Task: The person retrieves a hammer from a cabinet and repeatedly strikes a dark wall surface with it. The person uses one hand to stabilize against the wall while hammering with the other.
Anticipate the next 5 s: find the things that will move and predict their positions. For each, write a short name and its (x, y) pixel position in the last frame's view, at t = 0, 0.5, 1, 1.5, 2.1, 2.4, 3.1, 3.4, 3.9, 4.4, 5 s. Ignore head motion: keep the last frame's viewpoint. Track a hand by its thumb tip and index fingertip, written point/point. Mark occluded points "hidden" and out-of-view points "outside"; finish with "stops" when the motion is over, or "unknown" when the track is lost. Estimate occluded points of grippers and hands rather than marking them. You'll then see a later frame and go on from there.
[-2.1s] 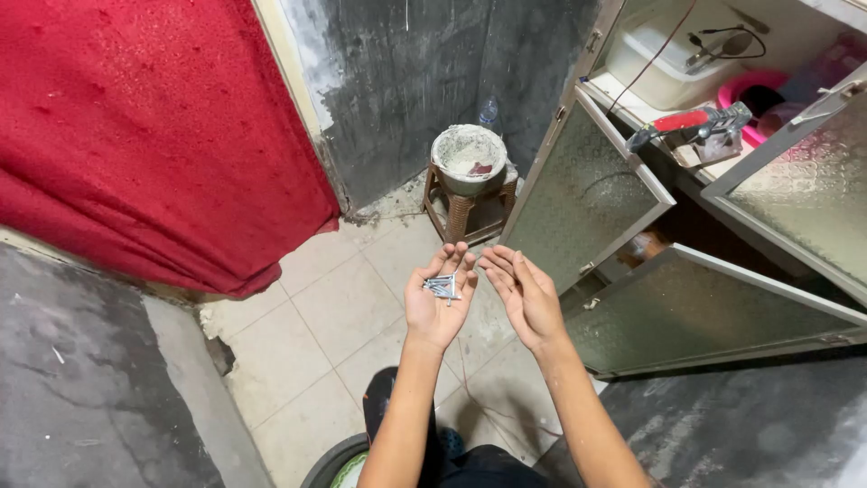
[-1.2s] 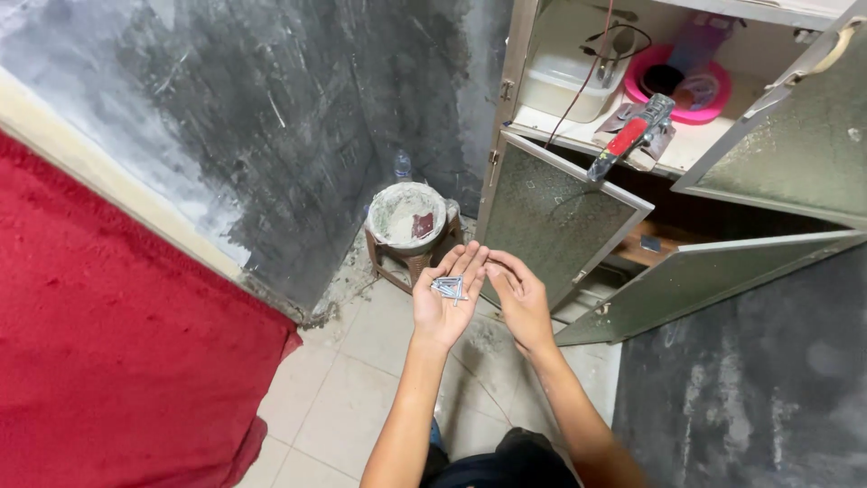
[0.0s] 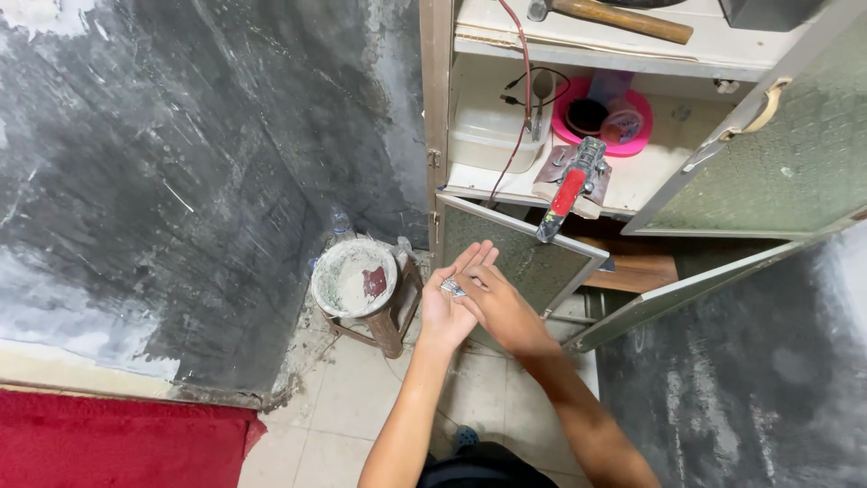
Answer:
bunch of silver nails: (452, 287) (437, 248) (435, 224) (442, 206) (445, 192) (446, 196) (456, 182) (460, 167) (472, 138) (483, 123) (485, 116)
left hand: (452, 268)/(479, 243) (440, 233)/(470, 218) (440, 211)/(473, 206) (447, 196)/(476, 199) (447, 180)/(478, 186) (452, 184)/(480, 189) (459, 169)/(483, 173) (464, 153)/(488, 158) (473, 123)/(495, 127) (477, 109)/(500, 112) (483, 104)/(503, 103)
right hand: (459, 303)/(455, 279) (458, 270)/(445, 246) (443, 243)/(445, 223) (452, 227)/(449, 207) (456, 215)/(452, 195) (456, 211)/(452, 195) (456, 194)/(458, 181) (457, 183)/(462, 165) (467, 153)/(475, 137) (477, 136)/(483, 120) (485, 134)/(483, 105)

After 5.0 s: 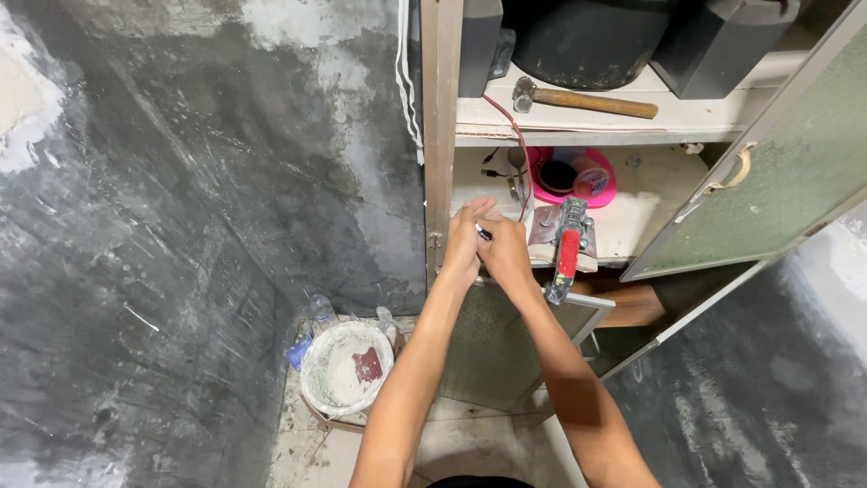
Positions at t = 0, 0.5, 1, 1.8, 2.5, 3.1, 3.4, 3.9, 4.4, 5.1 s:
bunch of silver nails: (482, 232) (484, 218) (491, 202) (482, 191) (470, 200) stops
left hand: (468, 206)/(486, 199) (463, 203)/(480, 196) (455, 204)/(472, 199) (454, 205)/(462, 199) (454, 206)/(463, 200) (453, 206)/(463, 200) (455, 206)/(464, 199) (460, 209)/(479, 216) (447, 236)/(469, 242) (393, 284)/(412, 278)
right hand: (479, 239)/(471, 212) (476, 224)/(479, 206) (484, 207)/(486, 194) (472, 198)/(478, 185) (491, 192)/(477, 177) (485, 193)/(490, 179) (490, 190)/(487, 183) (475, 214)/(472, 209) (513, 238)/(503, 234) (554, 273)/(545, 260)

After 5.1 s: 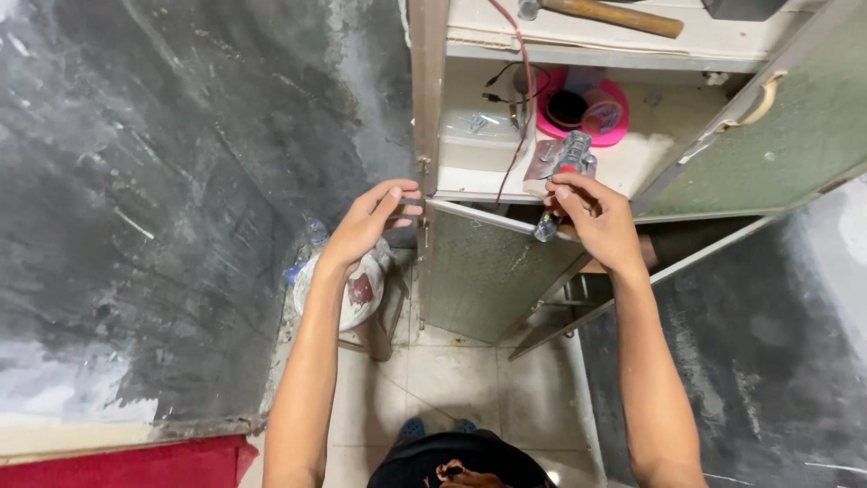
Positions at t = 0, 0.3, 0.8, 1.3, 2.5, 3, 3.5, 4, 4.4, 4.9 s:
wooden-handled ball-peen hammer: (593, 11) (593, 11) (593, 11) (593, 11) outside (562, 53) (456, 13) outside outside outside
left hand: (397, 189)/(415, 188) (354, 211)/(374, 207) (392, 179)/(406, 165) (499, 54)/(506, 39) (424, 56)/(442, 53) (317, 115)/(338, 109) (192, 86)/(213, 77) (69, 36)/(90, 24) (92, 12)/outside outside
right hand: (560, 191)/(553, 179) (521, 189)/(515, 176) (539, 160)/(535, 141) (618, 36)/(622, 10) (649, 13)/(650, 9) (534, 97)/(534, 109) (427, 62)/(427, 58) (300, 7)/(312, 5) (253, 7)/(267, 4) (264, 6)/(278, 2)

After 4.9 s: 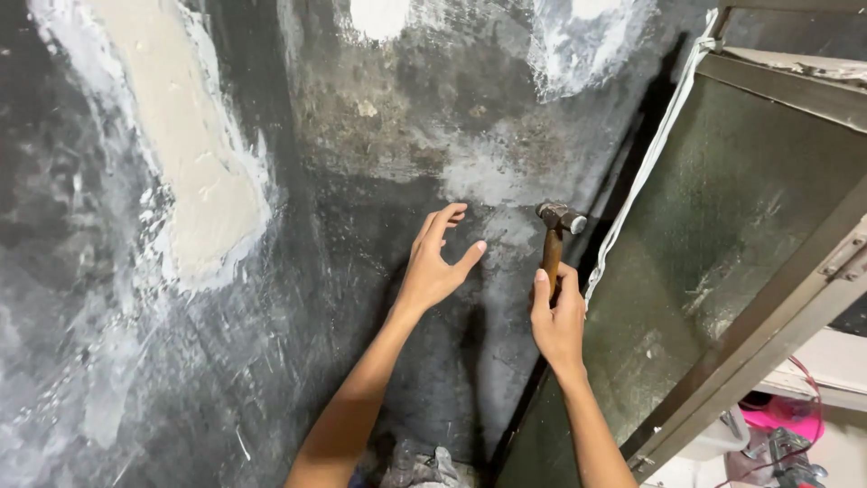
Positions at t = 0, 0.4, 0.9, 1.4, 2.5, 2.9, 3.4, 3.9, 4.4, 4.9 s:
wooden-handled ball-peen hammer: (553, 247) (554, 216) (540, 171) (536, 175) (540, 182) (536, 182) (528, 182) (542, 191) (528, 189) (535, 183)
left hand: (481, 248)/(464, 207) (475, 225)/(450, 179) (467, 225)/(440, 161) (461, 226)/(448, 165) (461, 229)/(449, 167) stops
right hand: (540, 274)/(544, 268) (541, 235)/(545, 232) (531, 188)/(534, 188) (524, 187)/(533, 181) (523, 191)/(530, 188) (521, 193)/(532, 191) (520, 197)/(527, 196) stops

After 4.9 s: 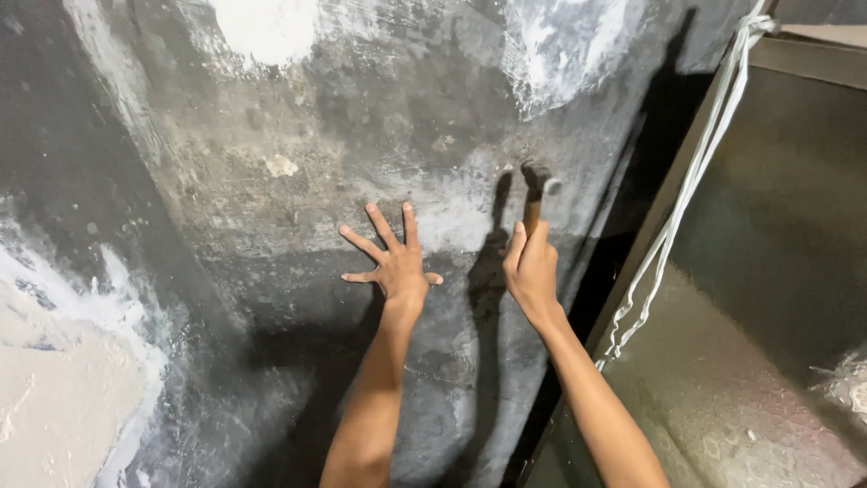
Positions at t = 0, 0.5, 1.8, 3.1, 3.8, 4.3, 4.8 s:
wooden-handled ball-peen hammer: (532, 210) (532, 206) (554, 211) (546, 200) (536, 195) (546, 209) (522, 196)

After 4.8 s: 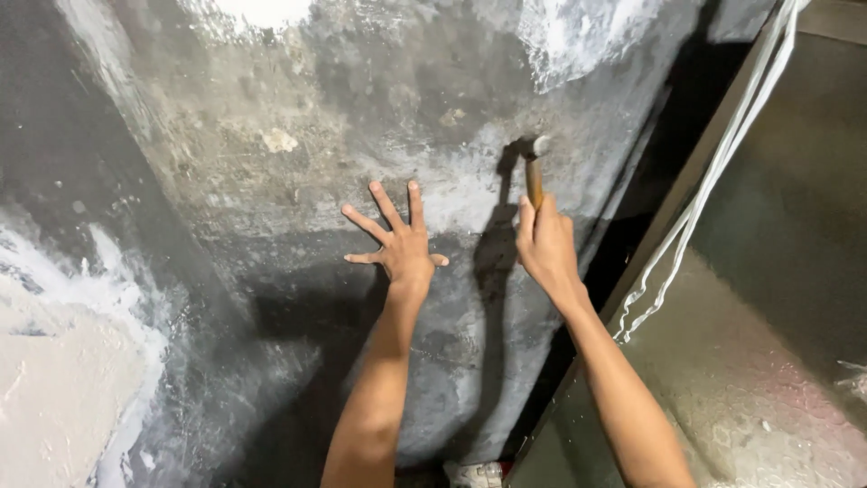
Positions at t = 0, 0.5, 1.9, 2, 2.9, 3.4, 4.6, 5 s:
wooden-handled ball-peen hammer: (534, 179) (569, 183) (574, 184) (563, 183) (558, 180) (567, 195) (544, 173) (572, 177)
right hand: (522, 196)/(532, 207) (546, 199)/(550, 196) (551, 199)/(552, 203) (541, 199)/(544, 204) (543, 199)/(548, 204) (542, 201)/(547, 200) (531, 195)/(544, 205) (552, 195)/(561, 195)

